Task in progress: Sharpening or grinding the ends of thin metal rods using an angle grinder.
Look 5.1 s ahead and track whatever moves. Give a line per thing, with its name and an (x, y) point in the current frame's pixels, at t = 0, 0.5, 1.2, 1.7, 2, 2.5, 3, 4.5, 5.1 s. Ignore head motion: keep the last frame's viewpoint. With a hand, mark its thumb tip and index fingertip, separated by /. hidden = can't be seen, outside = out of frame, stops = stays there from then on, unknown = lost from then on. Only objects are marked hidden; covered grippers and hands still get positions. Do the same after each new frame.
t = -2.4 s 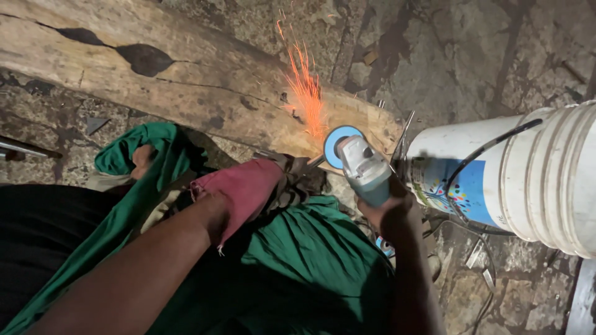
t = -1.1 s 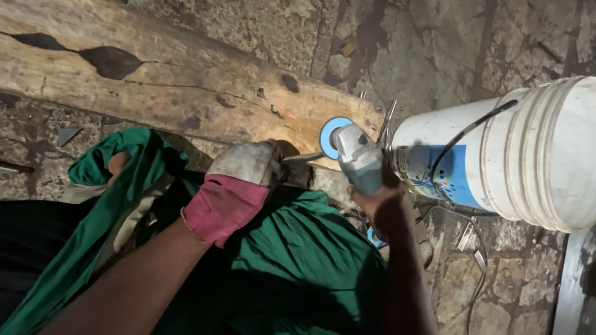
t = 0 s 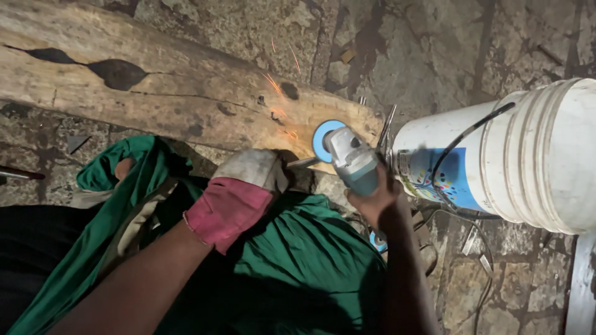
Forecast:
angle grinder with blue disc: (350, 158) (350, 158) (357, 158) (352, 156) (351, 165) (345, 177) (360, 170) (342, 164) (334, 164)
left hand: (275, 185)/(276, 176) (271, 184)/(274, 175) (242, 204)/(245, 207) (221, 205)/(224, 205) (242, 202)/(245, 201) (250, 197)/(253, 194) (277, 185)/(276, 180) (281, 181)/(276, 173) (278, 182)/(276, 172)
right hand: (348, 193)/(379, 160) (350, 193)/(380, 158) (356, 198)/(373, 168) (354, 194)/(376, 166) (352, 200)/(372, 167) (350, 212)/(368, 181) (358, 206)/(384, 176) (341, 201)/(365, 169) (339, 203)/(358, 172)

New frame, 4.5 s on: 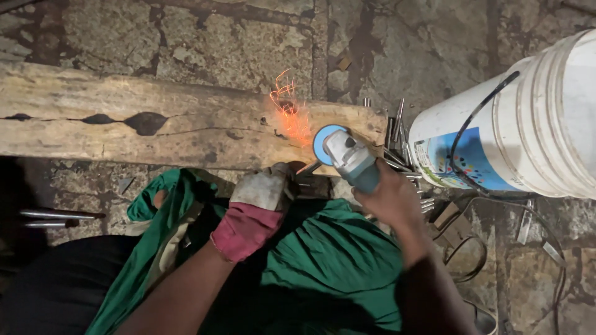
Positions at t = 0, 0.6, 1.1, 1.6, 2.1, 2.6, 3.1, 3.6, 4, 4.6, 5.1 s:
angle grinder with blue disc: (350, 158) (342, 160) (345, 164) (348, 166) (355, 160) (363, 162) (359, 159) (357, 157) (356, 159) (348, 163) (357, 149)
thin metal rod: (306, 170) (302, 171) (302, 173) (302, 172) (305, 170) (309, 172) (309, 173) (302, 179) (303, 175) (297, 154) (292, 133)
left hand: (289, 183)/(284, 177) (288, 185)/(285, 176) (288, 185)/(291, 172) (288, 184)/(291, 173) (291, 183)/(293, 174) (296, 183)/(296, 177) (300, 193)/(295, 193) (283, 223)/(287, 206) (269, 223)/(278, 207) (280, 202)/(274, 198) (297, 169)/(286, 168)
right hand: (355, 194)/(376, 159) (353, 196)/(368, 163) (356, 199)/(372, 164) (357, 201)/(370, 167) (358, 197)/(373, 161) (366, 198)/(381, 166) (362, 195)/(383, 160) (360, 194)/(384, 160) (361, 195)/(384, 159) (355, 197)/(368, 165) (357, 184)/(378, 158)

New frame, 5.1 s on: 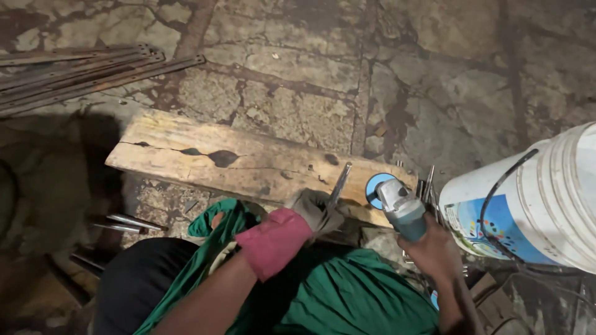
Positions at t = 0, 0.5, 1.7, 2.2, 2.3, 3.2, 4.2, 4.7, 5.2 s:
angle grinder with blue disc: (399, 205) (402, 208) (404, 205) (386, 202) (384, 204) (380, 206) (388, 204) stops
thin metal rod: (340, 185) (314, 160) (328, 208) (329, 207) (328, 207) (327, 208) (337, 208) (338, 207) (334, 210)
left hand: (342, 216)/(333, 215) (311, 212)/(314, 200) (306, 203)/(312, 201) (315, 213)/(321, 209) (315, 212)/(320, 208) (317, 213)/(321, 206) (316, 212)/(316, 210) (317, 211)/(318, 209) (322, 218)/(323, 215)
right hand: (399, 237)/(420, 215) (402, 242)/(424, 218) (402, 237)/(422, 214) (385, 234)/(402, 203) (384, 236)/(403, 207) (382, 239)/(403, 210) (385, 236)/(401, 213) (389, 235)/(408, 209) (390, 237)/(406, 214)

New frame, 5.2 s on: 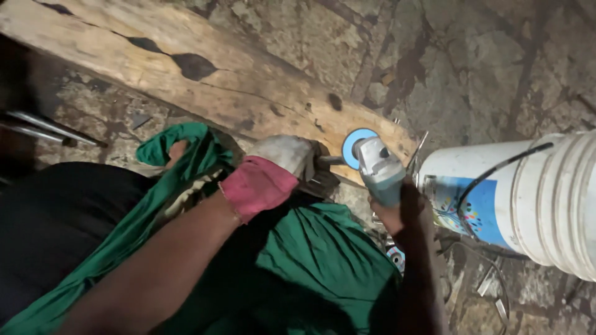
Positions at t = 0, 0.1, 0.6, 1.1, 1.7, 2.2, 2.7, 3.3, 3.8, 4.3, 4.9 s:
left hand: (315, 167)/(313, 163) (307, 159)/(306, 157) (303, 153)/(308, 152) (303, 152)/(311, 150) (308, 158)/(316, 149) (306, 155)/(313, 152) (307, 161)/(312, 156) (301, 164)/(297, 161) (306, 160)/(302, 158) stops

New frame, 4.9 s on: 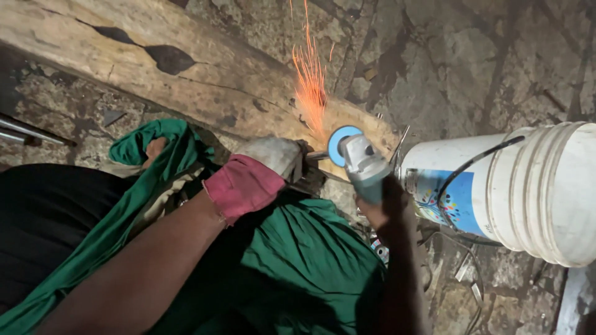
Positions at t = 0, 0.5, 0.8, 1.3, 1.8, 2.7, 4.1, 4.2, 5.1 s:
angle grinder with blue disc: (363, 165) (358, 166) (369, 170) (364, 171) (350, 163) (347, 161) (346, 157) (345, 165) (357, 160)
thin metal rod: (316, 155) (311, 156) (318, 151) (320, 163) (311, 164) (300, 160) (307, 159) (302, 159) (310, 159)
left hand: (294, 157)/(290, 157) (299, 158)/(294, 160) (298, 155)/(297, 156) (290, 169)/(299, 158) (296, 175)/(295, 158) (274, 166)/(277, 153) (294, 171)/(287, 163) (291, 164)/(289, 154) (282, 161)/(280, 156)

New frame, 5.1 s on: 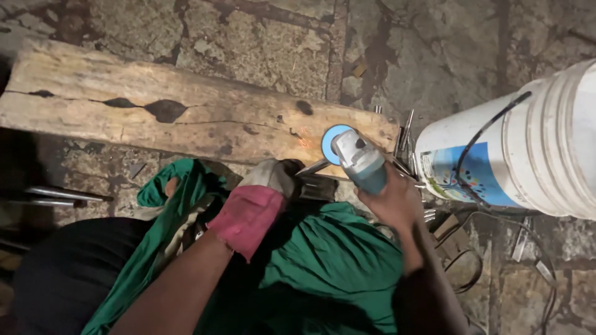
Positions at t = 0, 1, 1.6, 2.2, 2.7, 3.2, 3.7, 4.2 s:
angle grinder with blue disc: (359, 159) (362, 166) (368, 162) (378, 167) (364, 164) (358, 170) (364, 182) (368, 176)
left hand: (285, 176)/(284, 172) (283, 193)/(287, 185) (278, 206)/(272, 204) (272, 196)/(276, 191) (270, 206)/(270, 205) (268, 209)/(266, 208) (248, 211)/(248, 207) (241, 220)/(242, 214)
right hand: (359, 193)/(378, 165) (362, 200)/(381, 167) (368, 197)/(390, 167) (375, 199)/(396, 173) (366, 195)/(384, 162) (364, 202)/(381, 169) (367, 214)/(379, 179) (368, 211)/(370, 182)

